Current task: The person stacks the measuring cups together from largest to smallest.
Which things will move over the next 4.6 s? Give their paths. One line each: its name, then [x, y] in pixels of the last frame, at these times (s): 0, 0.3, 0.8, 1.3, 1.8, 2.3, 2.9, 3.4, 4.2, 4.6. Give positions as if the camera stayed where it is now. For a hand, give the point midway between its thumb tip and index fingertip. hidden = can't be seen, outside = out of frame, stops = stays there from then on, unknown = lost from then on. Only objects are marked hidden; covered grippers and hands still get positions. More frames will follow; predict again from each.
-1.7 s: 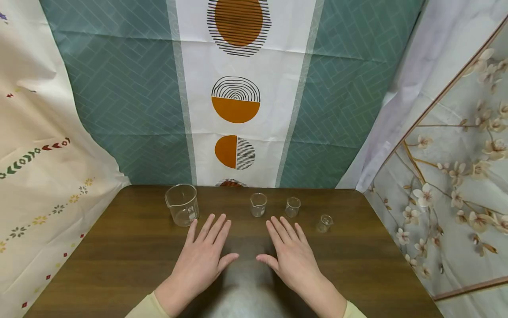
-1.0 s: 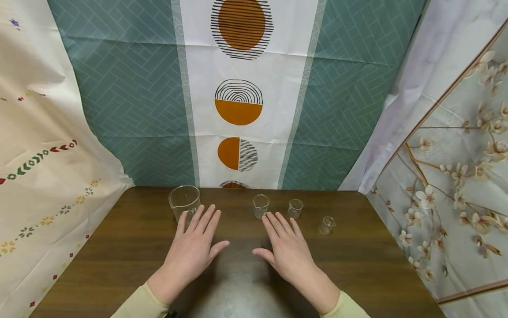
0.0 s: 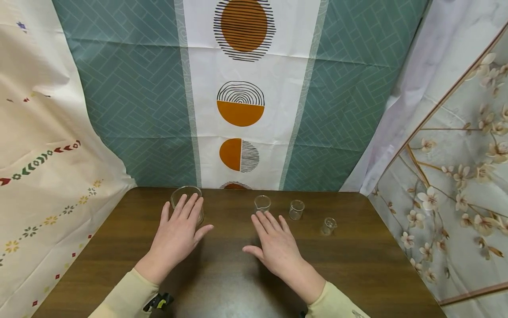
left hand: [204, 214] [199, 209] [193, 203] [190, 200] [187, 199] [184, 198] unknown
right hand: [246, 233] [242, 230] [236, 228] [234, 227] [230, 225] [225, 224] stops

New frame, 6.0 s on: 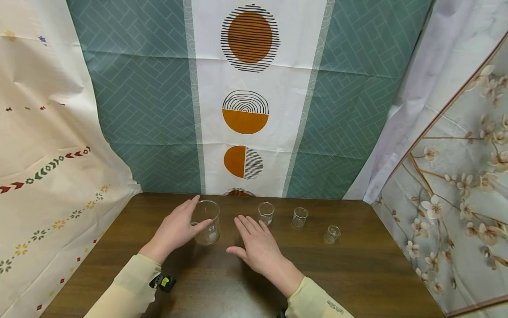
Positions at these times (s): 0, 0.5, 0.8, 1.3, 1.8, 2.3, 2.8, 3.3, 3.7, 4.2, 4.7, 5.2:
large glass beaker: [206, 222] [210, 226] [213, 229] [219, 233] [226, 237] [229, 240] [232, 245] [234, 248] [237, 251] [239, 252] [242, 257] [242, 258]
left hand: [201, 209] [205, 213] [209, 216] [216, 220] [224, 226] [227, 227] [231, 230] [234, 233] [236, 238] [239, 240] stops
right hand: [229, 234] [229, 236] [230, 236] [231, 239] [234, 242] [238, 243] [241, 246] [244, 250] [248, 252] [250, 254] [254, 257] [255, 257]

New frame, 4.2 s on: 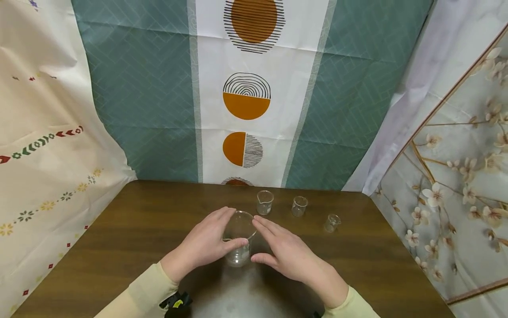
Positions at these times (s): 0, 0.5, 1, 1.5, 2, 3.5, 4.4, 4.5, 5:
large glass beaker: [239, 238] [242, 243] [242, 244] [244, 244] [245, 246] stops
left hand: [239, 226] [242, 230] [242, 229] [243, 232] [244, 234] stops
right hand: [250, 240] [255, 243] [256, 243] [259, 238] [265, 222] [265, 206] [263, 201] stops

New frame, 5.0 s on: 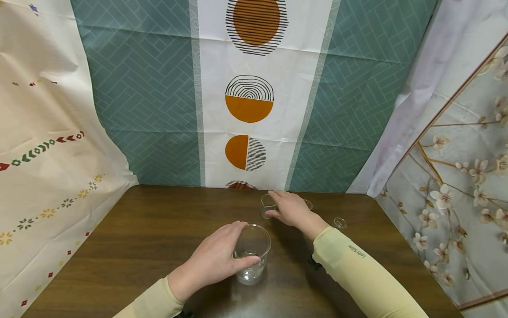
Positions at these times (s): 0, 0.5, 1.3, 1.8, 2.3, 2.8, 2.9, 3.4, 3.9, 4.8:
medium glass beaker: [268, 206] [268, 206] [268, 206] [267, 207] [267, 208] [267, 209] [266, 208] [269, 209] [270, 210] [275, 215]

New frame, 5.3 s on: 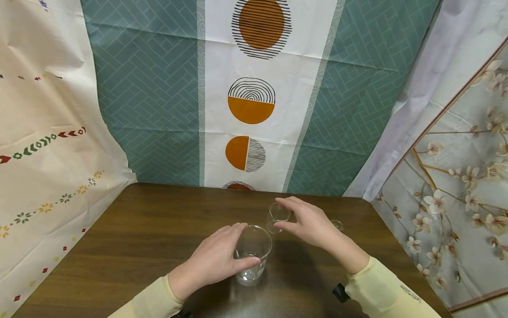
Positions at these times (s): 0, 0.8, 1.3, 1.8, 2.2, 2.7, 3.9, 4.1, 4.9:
medium glass beaker: [278, 217] [280, 220] [279, 221] [273, 223] [267, 227] [262, 235] [257, 242] [257, 242] [254, 244]
right hand: [273, 213] [276, 216] [273, 217] [268, 220] [261, 224] [257, 230] [252, 241] stops

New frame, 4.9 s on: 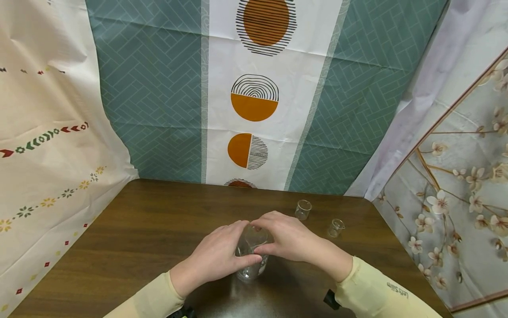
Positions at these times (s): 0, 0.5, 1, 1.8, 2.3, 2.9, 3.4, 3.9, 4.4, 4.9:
medium glass beaker: [256, 242] [256, 242] [255, 243] [254, 244] [253, 245] [251, 252] stops
right hand: [250, 240] [251, 240] [253, 242] [259, 252] [257, 251] [258, 253] [258, 254] [257, 253] [254, 246] [259, 238]

